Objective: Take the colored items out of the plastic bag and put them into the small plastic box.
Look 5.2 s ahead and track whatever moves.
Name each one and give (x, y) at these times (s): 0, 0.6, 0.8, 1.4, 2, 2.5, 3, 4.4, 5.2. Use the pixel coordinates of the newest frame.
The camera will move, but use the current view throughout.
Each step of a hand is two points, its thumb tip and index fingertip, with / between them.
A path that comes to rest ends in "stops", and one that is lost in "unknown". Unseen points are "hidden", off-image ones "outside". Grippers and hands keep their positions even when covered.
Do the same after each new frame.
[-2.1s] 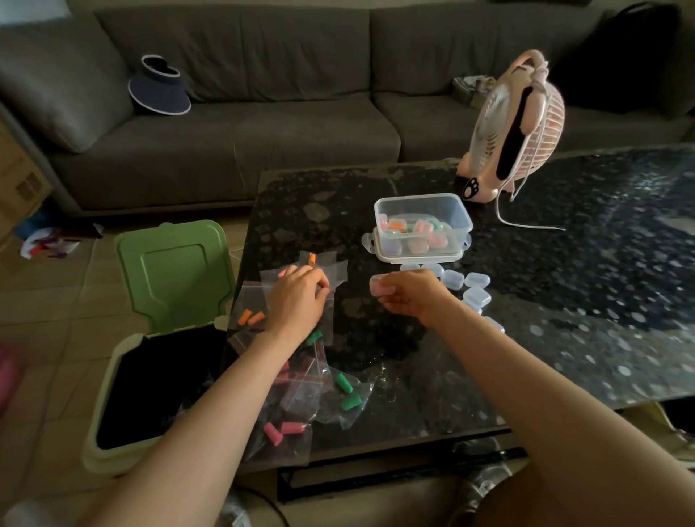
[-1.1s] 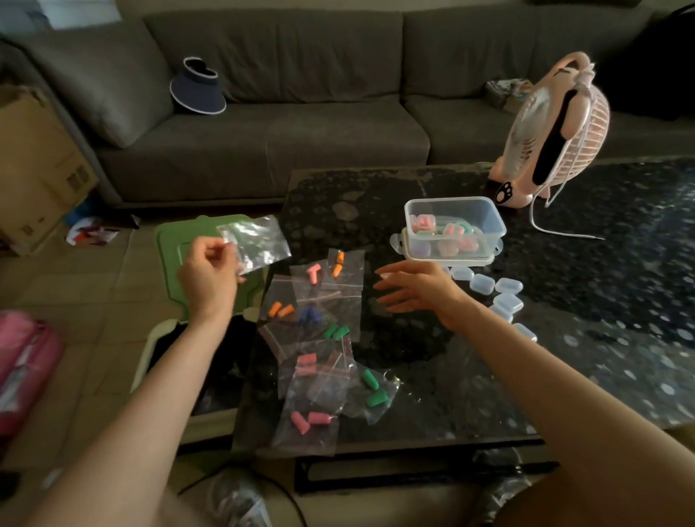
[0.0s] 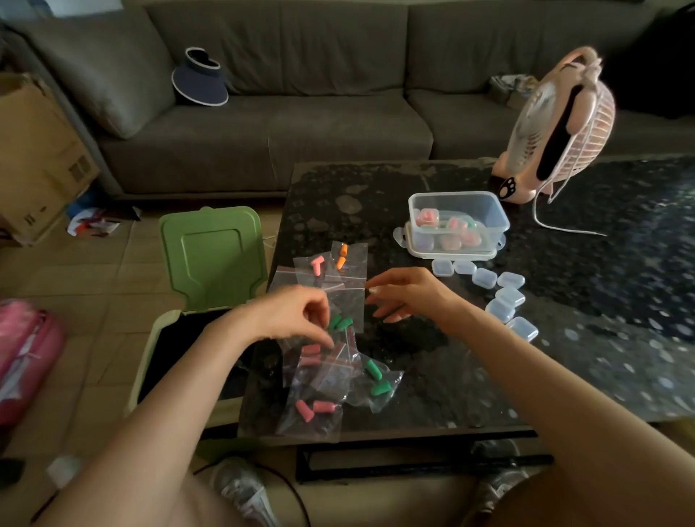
clear zip bag: (314, 402) (329, 389) (342, 337) (363, 306) (370, 315) (366, 310) (362, 312) (382, 286) (389, 276)
pink foam earplug: (304, 410) (319, 398) (342, 353) (359, 321) (362, 333) (357, 331) (351, 327) hidden (376, 307)
pink foam earplug: (324, 406) (338, 393) (355, 343) (372, 314) (377, 325) (368, 320) (365, 321) (392, 276) (397, 285)
left hand: (334, 348)/(328, 328) (336, 343)/(332, 339) (334, 307)/(331, 304) (370, 284)/(360, 274) (385, 292)/(369, 277) (380, 286)/(366, 276) (375, 288)/(371, 285) (360, 278)/(363, 288) (366, 280)/(368, 294)
right hand: (371, 292)/(365, 288) (354, 311)/(349, 307) (351, 311)/(354, 314) (379, 290)/(375, 271) (385, 295)/(382, 286) (382, 289)/(387, 284) (379, 297)/(375, 297) (406, 281)/(407, 277) (406, 273)/(409, 269)

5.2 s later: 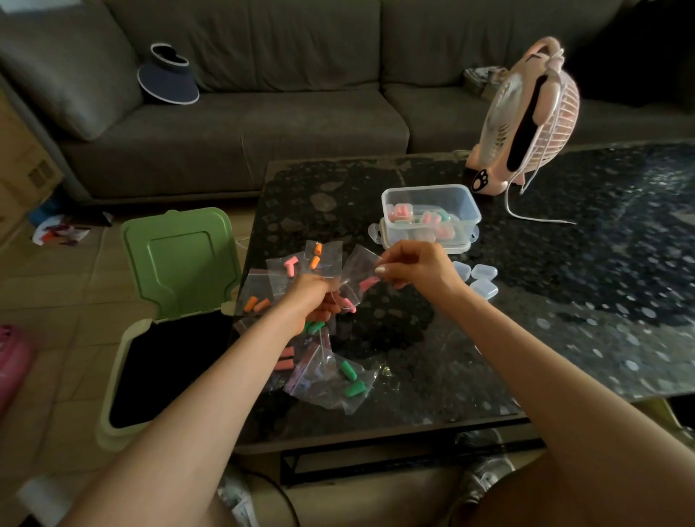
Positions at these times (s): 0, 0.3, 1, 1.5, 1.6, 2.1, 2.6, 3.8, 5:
clear zip bag: (359, 274) (366, 266) (366, 258) (364, 266) (365, 269) (363, 269) (363, 270) (318, 268) (324, 273)
pink foam earplug: (369, 283) (380, 270) (381, 266) (379, 274) (379, 278) (370, 283) hidden (350, 307) (350, 307)
small clear plastic case: hidden hidden hidden hidden hidden hidden hidden (413, 264) (380, 287)
left hand: (338, 278)/(341, 293) (352, 263)/(348, 282) (351, 282)/(354, 284) (334, 278)/(329, 269) (331, 278)/(328, 263) (379, 310)/(336, 247) (385, 296)/(342, 243) (301, 261)/(289, 252) (319, 287)/(319, 276)
right hand: (377, 270)/(379, 266) (385, 251)/(395, 257) (394, 254)/(398, 243) (387, 260)/(390, 249) (386, 263)/(385, 253) (376, 266)/(376, 249) (372, 268)/(372, 250) (407, 277)/(411, 254) (376, 289)/(375, 275)

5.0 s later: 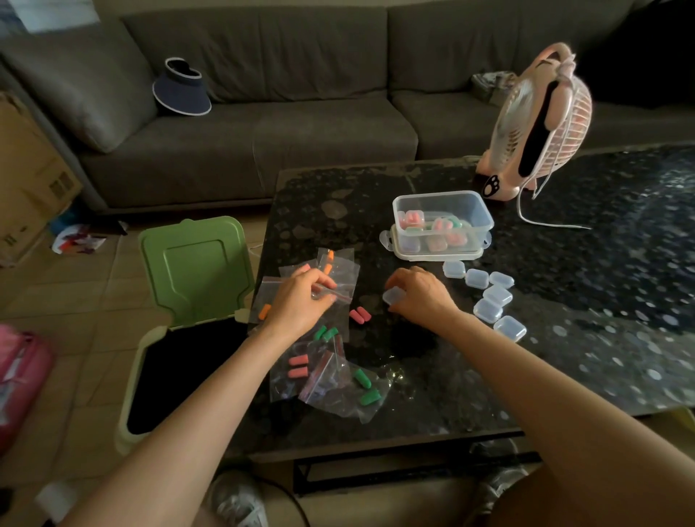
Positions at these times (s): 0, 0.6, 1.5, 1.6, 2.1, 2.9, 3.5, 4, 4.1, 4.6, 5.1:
clear zip bag: (338, 281) hidden hidden hidden hidden (338, 274) (338, 274) (339, 277) (339, 278) (341, 280) (353, 278)
pink foam earplug: (356, 316) (356, 316) (356, 316) (356, 316) (356, 316) (356, 316) (343, 293) (337, 300) (336, 294) (368, 269) (401, 277)
pink foam earplug: (364, 313) (364, 313) (364, 313) (364, 313) (364, 313) (364, 313) (349, 291) (338, 294) (336, 289) (371, 264) (405, 273)
small clear plastic case: (393, 294) (355, 286) (355, 282) (353, 283) (348, 289) (329, 289) (327, 299) (334, 295) (334, 287) (370, 266) (403, 275)
left hand: (332, 295)/(332, 284) (365, 301)/(361, 271) (367, 293)/(357, 268) (363, 292)/(354, 269) (364, 294)/(349, 278) (340, 298)/(318, 273) (334, 308)/(316, 285) (345, 305)/(326, 281) (343, 298)/(326, 277) (339, 288)/(336, 262) (343, 279)/(346, 279)
right hand: (389, 297)/(387, 283) (356, 283)/(351, 275) (358, 291)/(352, 269) (355, 284)/(349, 270) (354, 291)/(346, 279) (360, 301)/(362, 292) (342, 296)/(344, 289) (339, 296)/(335, 283) (346, 275)/(347, 269) (368, 274)/(365, 263) (401, 276)/(401, 269)

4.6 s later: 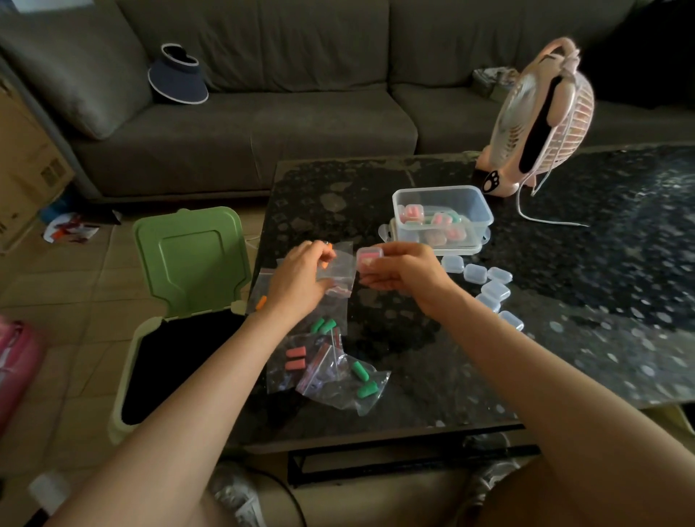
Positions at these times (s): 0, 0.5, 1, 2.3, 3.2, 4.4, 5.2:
small clear case with pink earplugs: (413, 212) (413, 212) (413, 212) (413, 212) (413, 212) (413, 212) (375, 245)
clear zip bag: (339, 273) (351, 271) (360, 254) hidden hidden hidden hidden
pink foam earplug: (367, 262) (400, 271) hidden hidden hidden hidden hidden
pink foam earplug: (370, 256) (404, 266) hidden hidden hidden hidden hidden
small clear plastic case: (369, 259) (401, 269) (428, 215) (428, 215) (428, 215) (428, 215) (394, 233)
clear zip bag: (301, 359) (301, 359) (301, 359) (301, 359) (306, 356) (342, 268) (337, 264)
pink foam earplug: (295, 352) (295, 352) (295, 352) (295, 352) (295, 352) (337, 279) (330, 277)
pink foam earplug: (295, 365) (295, 365) (295, 365) (295, 365) (295, 365) (344, 277) (337, 277)
large clear food container with lid underneath: (441, 218) (441, 218) (441, 218) (441, 218) (441, 218) (438, 219) (396, 232)
left hand: (338, 281)/(334, 254) (341, 271)/(344, 272) (346, 252)/(347, 250) (205, 284)/(208, 287) (341, 338)/(335, 321) (318, 251)/(331, 252) (326, 249)/(324, 240)
right hand: (366, 266)/(364, 256) (400, 269)/(399, 263) (406, 244)/(400, 232) (362, 271)/(354, 266) (368, 286)/(361, 284) (376, 259)/(378, 251) (399, 283)/(383, 274)

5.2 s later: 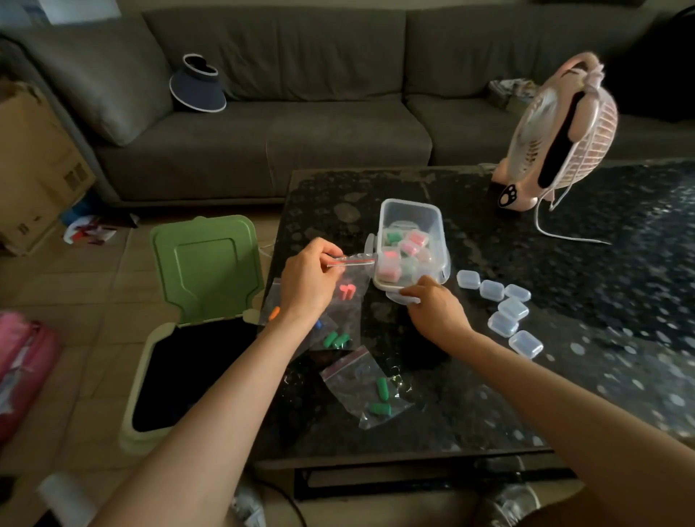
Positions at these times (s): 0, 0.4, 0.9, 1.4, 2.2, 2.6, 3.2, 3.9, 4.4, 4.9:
small clear plastic case: (409, 247) (411, 262) stops
clear zip bag: (351, 277) (357, 295) (375, 326) (369, 336) (379, 375) (399, 383) (401, 376) (408, 345) (421, 342) (410, 338)
pink foam earplug: (344, 290) (350, 302) (372, 334) (364, 347) (372, 388) (397, 401) (395, 391) (409, 366) (432, 353) (430, 336)
pink foam earplug: (352, 290) (359, 302) (382, 335) (376, 346) (383, 389) (407, 400) (405, 395) (416, 362) (429, 346) (441, 333)
large clear food container with lid underneath: (412, 246) (412, 257) stops
left hand: (341, 262)/(339, 253) (358, 286)/(363, 276) (375, 298)/(379, 295) (398, 308)/(366, 316) (400, 336)/(380, 326) (409, 342)/(379, 327) (399, 343)/(393, 348) (402, 329)/(394, 333) (394, 317)/(398, 323) (381, 330)/(386, 345)
right hand: (413, 298)/(397, 287) (401, 317)/(389, 299) (392, 294)/(390, 298) (392, 320)/(391, 302) (399, 357)/(403, 339) (403, 345)/(413, 334) (416, 359)/(410, 346) (487, 363)/(488, 342) (432, 352)/(418, 308) (448, 335)/(432, 323)

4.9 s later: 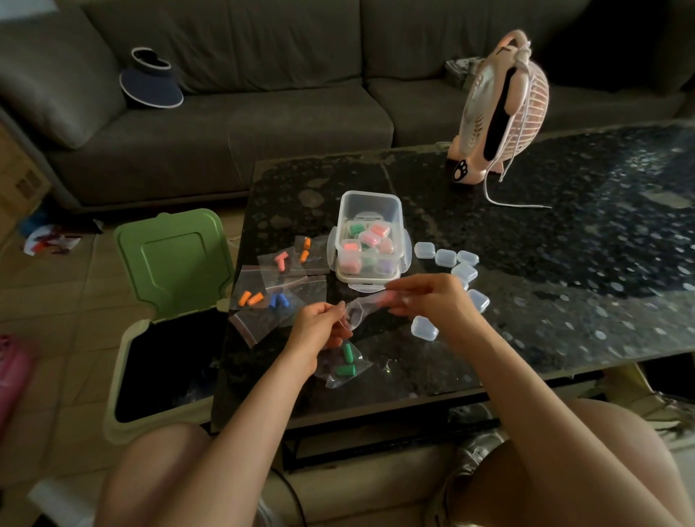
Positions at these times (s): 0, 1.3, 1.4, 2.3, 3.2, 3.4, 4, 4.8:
clear zip bag: (369, 305) (328, 313) (321, 326) (320, 356) stops
pink foam earplug: (387, 301) (340, 306) (340, 306) hidden (341, 305) (339, 305) hidden hidden
pink foam earplug: (396, 298) (356, 297) (356, 297) hidden hidden hidden (352, 300) (336, 305)
small clear plastic case: (425, 328) (398, 314) (388, 307) (330, 308) (331, 311) (328, 304) (313, 304) (313, 303)
left hand: (344, 302)/(349, 315) (299, 285)/(302, 288) (290, 293)/(299, 297) (347, 316)/(334, 295) (352, 320)/(337, 300) (341, 317)/(326, 295) (324, 314)/(305, 294) (322, 314)/(304, 295)
right hand: (402, 299)/(387, 290) (392, 314)/(395, 305) (378, 304)/(384, 299) (329, 304)/(328, 294) (327, 321)/(332, 296) (339, 286)/(340, 281) (350, 295)/(359, 293) (340, 304)/(348, 304)

